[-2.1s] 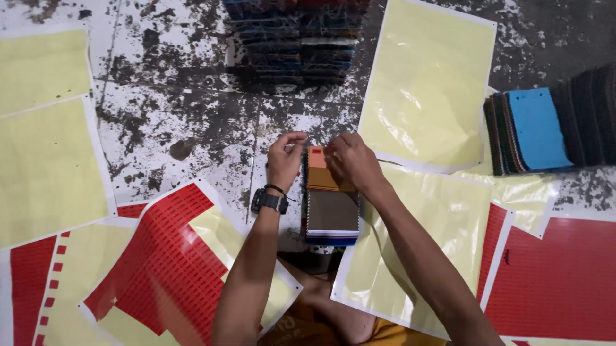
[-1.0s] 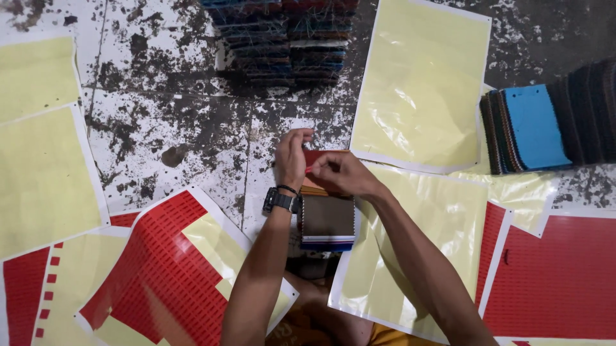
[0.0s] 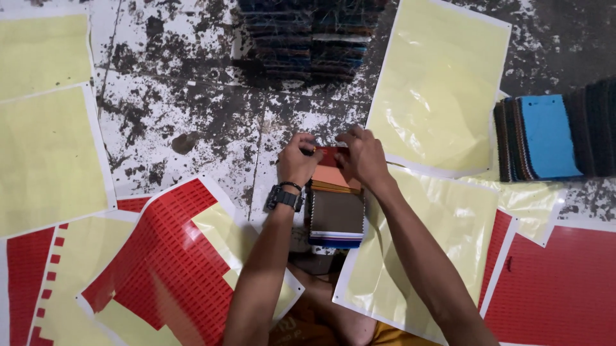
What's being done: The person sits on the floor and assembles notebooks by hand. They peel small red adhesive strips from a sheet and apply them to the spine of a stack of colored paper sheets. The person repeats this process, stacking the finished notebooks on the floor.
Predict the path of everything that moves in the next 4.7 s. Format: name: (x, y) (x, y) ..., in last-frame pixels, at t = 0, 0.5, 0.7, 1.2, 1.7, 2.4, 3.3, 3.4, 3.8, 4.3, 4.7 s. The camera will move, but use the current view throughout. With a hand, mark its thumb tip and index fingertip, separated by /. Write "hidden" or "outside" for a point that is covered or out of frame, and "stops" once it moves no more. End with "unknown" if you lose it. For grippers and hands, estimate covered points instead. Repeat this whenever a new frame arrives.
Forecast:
mostly peeled yellow sheet with red stickers: (424, 255) (424, 255) (424, 255) (424, 255) (424, 255) (424, 255) (424, 255) (424, 255) (432, 278) (449, 285) (449, 285)
left hand: (321, 155)/(315, 142) (319, 161)/(328, 144) (324, 164)/(329, 157) (321, 161)/(320, 134) (321, 163)/(319, 139) (317, 161)/(326, 156) (456, 251)/(475, 237) (486, 268)/(506, 272) (475, 276)/(489, 255) (483, 274)/(477, 251) (482, 262)/(483, 256)
right hand: (340, 157)/(338, 141) (337, 158)/(341, 160) (337, 167)/(339, 151) (333, 187)/(314, 142) (336, 169)/(329, 141) (334, 226)/(333, 221) (460, 288)/(474, 278) (454, 295)/(461, 287) (485, 270)/(489, 265) (486, 268)/(490, 263) (471, 258)/(480, 256)

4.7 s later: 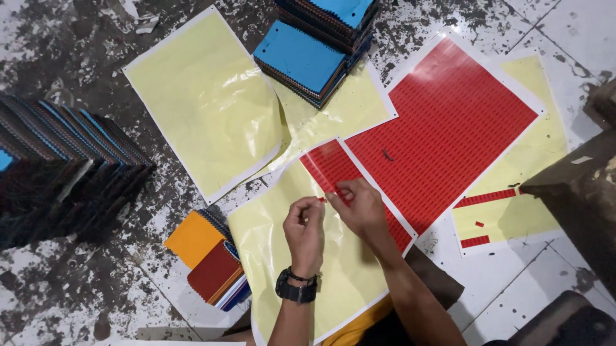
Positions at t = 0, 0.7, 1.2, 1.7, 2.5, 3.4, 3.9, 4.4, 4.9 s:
small red sticker: (321, 200) (308, 186) (298, 176) (288, 176) (288, 167) (268, 171) (271, 171) (257, 176) (206, 230)
small red sticker: hidden (325, 195) (309, 180) (296, 177) hidden hidden hidden (262, 171) hidden
small red sticker: hidden hidden (327, 188) (315, 193) (307, 180) (298, 182) (299, 186) (288, 179) hidden
small red sticker: hidden hidden hidden hidden (326, 191) (315, 191) (315, 194) (305, 186) (200, 264)
left hand: (321, 204)/(319, 198) (323, 201)/(307, 187) (320, 199)/(295, 177) (315, 195)/(285, 180) (323, 196)/(291, 173) (272, 191)/(268, 173) (271, 199)/(271, 176) (252, 202)/(258, 179) (158, 286)/(176, 251)
right hand: (330, 198)/(339, 187) (330, 191)/(336, 183) (325, 195)/(329, 188) (325, 194)/(333, 182) (329, 202)/(329, 190) (307, 217)/(310, 212) (321, 181)/(327, 174) (298, 235)/(307, 228) (217, 244)/(211, 236)

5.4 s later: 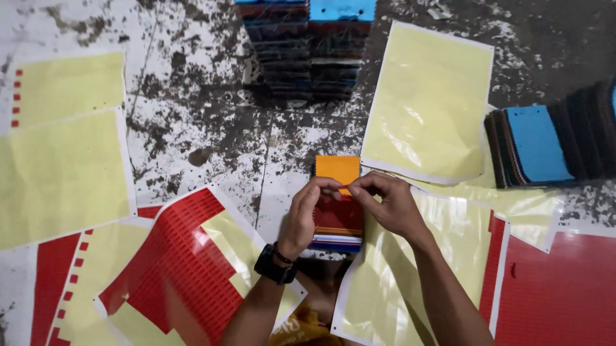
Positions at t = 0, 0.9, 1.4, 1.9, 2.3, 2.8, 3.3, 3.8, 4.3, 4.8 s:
small red sticker: (344, 187) (324, 164) (324, 165) hidden hidden hidden hidden hidden hidden hidden
small red sticker: hidden hidden hidden (313, 153) (323, 164) (324, 162) (327, 164) hidden hidden hidden
small red sticker: hidden hidden hidden hidden hidden hidden hidden (312, 161) (320, 168) (326, 162)
left hand: (312, 186)/(342, 187) (305, 177)/(314, 168) (312, 177)/(319, 165) (305, 174)/(311, 148) (309, 174)/(318, 149) (307, 168)/(318, 163) (312, 170)/(318, 165) (303, 167)/(311, 146) (313, 172)/(323, 151) (310, 169)/(316, 166)
right hand: (352, 189)/(349, 187) (331, 168)/(330, 168) (333, 166)/(330, 156) (337, 191)/(330, 179) (329, 167)/(329, 166) (327, 163)/(326, 165) (335, 166)/(334, 157) (334, 190)/(335, 183) (328, 174)/(326, 172) (330, 165)/(332, 167)

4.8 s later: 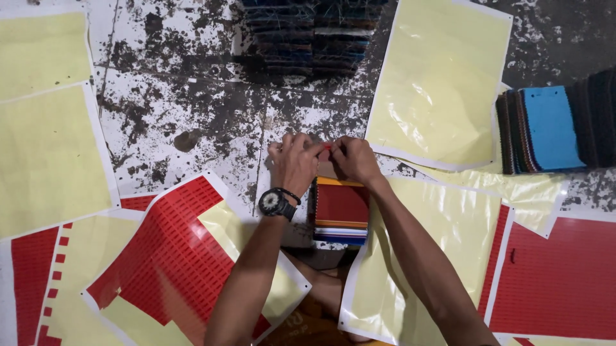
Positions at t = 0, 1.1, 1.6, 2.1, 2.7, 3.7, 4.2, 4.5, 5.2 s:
small red sticker: hidden hidden hidden hidden hidden (327, 175) (329, 151) (326, 150) hidden
left hand: (310, 155)/(318, 151) (311, 151)/(318, 129) (315, 152)/(325, 135) (307, 156)/(315, 146) (310, 158)/(320, 157) (334, 134)/(342, 130) (310, 155)/(317, 153) (316, 159)/(325, 154) (303, 149)/(312, 139)
right hand: (331, 150)/(334, 151) (336, 162)/(333, 160) (336, 164)/(331, 161) (329, 150)/(332, 152) (341, 154)/(337, 143) (332, 172)/(328, 169) (332, 156)/(330, 151) (330, 154)/(330, 153) (340, 165)/(341, 160)

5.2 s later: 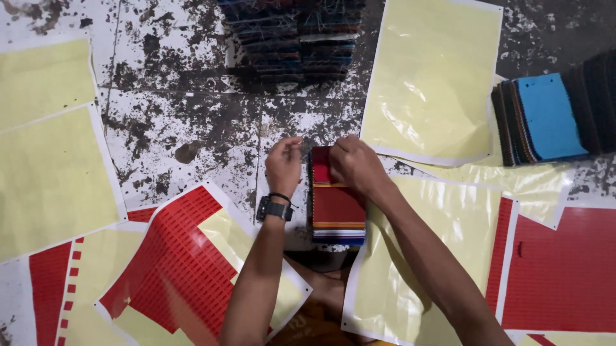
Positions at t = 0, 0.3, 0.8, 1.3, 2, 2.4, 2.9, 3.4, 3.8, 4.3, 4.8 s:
small red sticker: hidden (312, 174) (321, 155) (320, 151) hidden hidden hidden hidden hidden hidden hidden
left hand: (296, 151)/(304, 140) (313, 136)/(323, 128) (293, 147)/(298, 141) (309, 157)/(319, 155) (301, 156)/(311, 144) (313, 149)/(328, 144) (314, 146)/(318, 143) (309, 142)/(319, 143) (323, 171)/(330, 169) (336, 196)/(333, 165) (328, 194)/(331, 161)
right hand: (334, 164)/(334, 159) (322, 177)/(318, 173) (325, 156)/(325, 155) (326, 159)/(326, 160) (332, 152)/(338, 156) (337, 176)/(335, 167) (331, 178)/(323, 151) (339, 168)/(334, 156) (343, 220)/(337, 217) (340, 250)/(333, 218) (420, 249)/(432, 225)

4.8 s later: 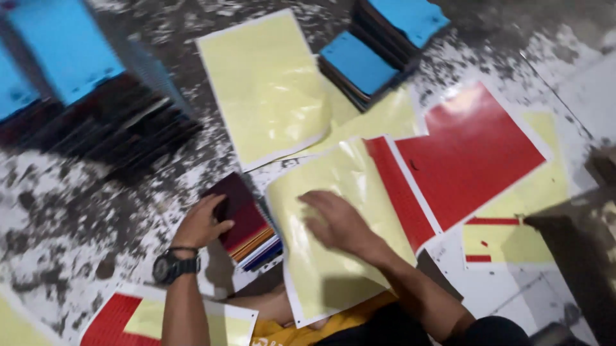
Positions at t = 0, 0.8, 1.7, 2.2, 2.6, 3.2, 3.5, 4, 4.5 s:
mostly peeled yellow sheet with red stickers: (346, 229) (357, 224) (371, 217) stops
small red sticker: hidden hidden hidden (354, 169) (351, 149) (347, 158) (344, 150) (340, 154) (342, 156)
small red sticker: hidden hidden hidden hidden (365, 166) (358, 169) (349, 154) (343, 158) (345, 160)
small red sticker: hidden hidden hidden hidden hidden hidden (365, 163) (359, 173) (358, 175)
left hand: (235, 223)/(225, 195) (367, 181)/(358, 166) (361, 174)/(361, 171) (357, 180)/(354, 172) (368, 173)/(349, 150) (360, 174)/(346, 159) (363, 173)/(342, 150) (357, 176)/(339, 153) (357, 179)/(342, 157)
right hand: (307, 220)/(302, 197) (364, 167)/(368, 167) (364, 167)/(374, 155) (356, 168)/(362, 166) (375, 165)/(367, 169) (359, 167)/(365, 165) (365, 166)/(365, 166) (355, 166)/(362, 163) (359, 163)/(362, 161)

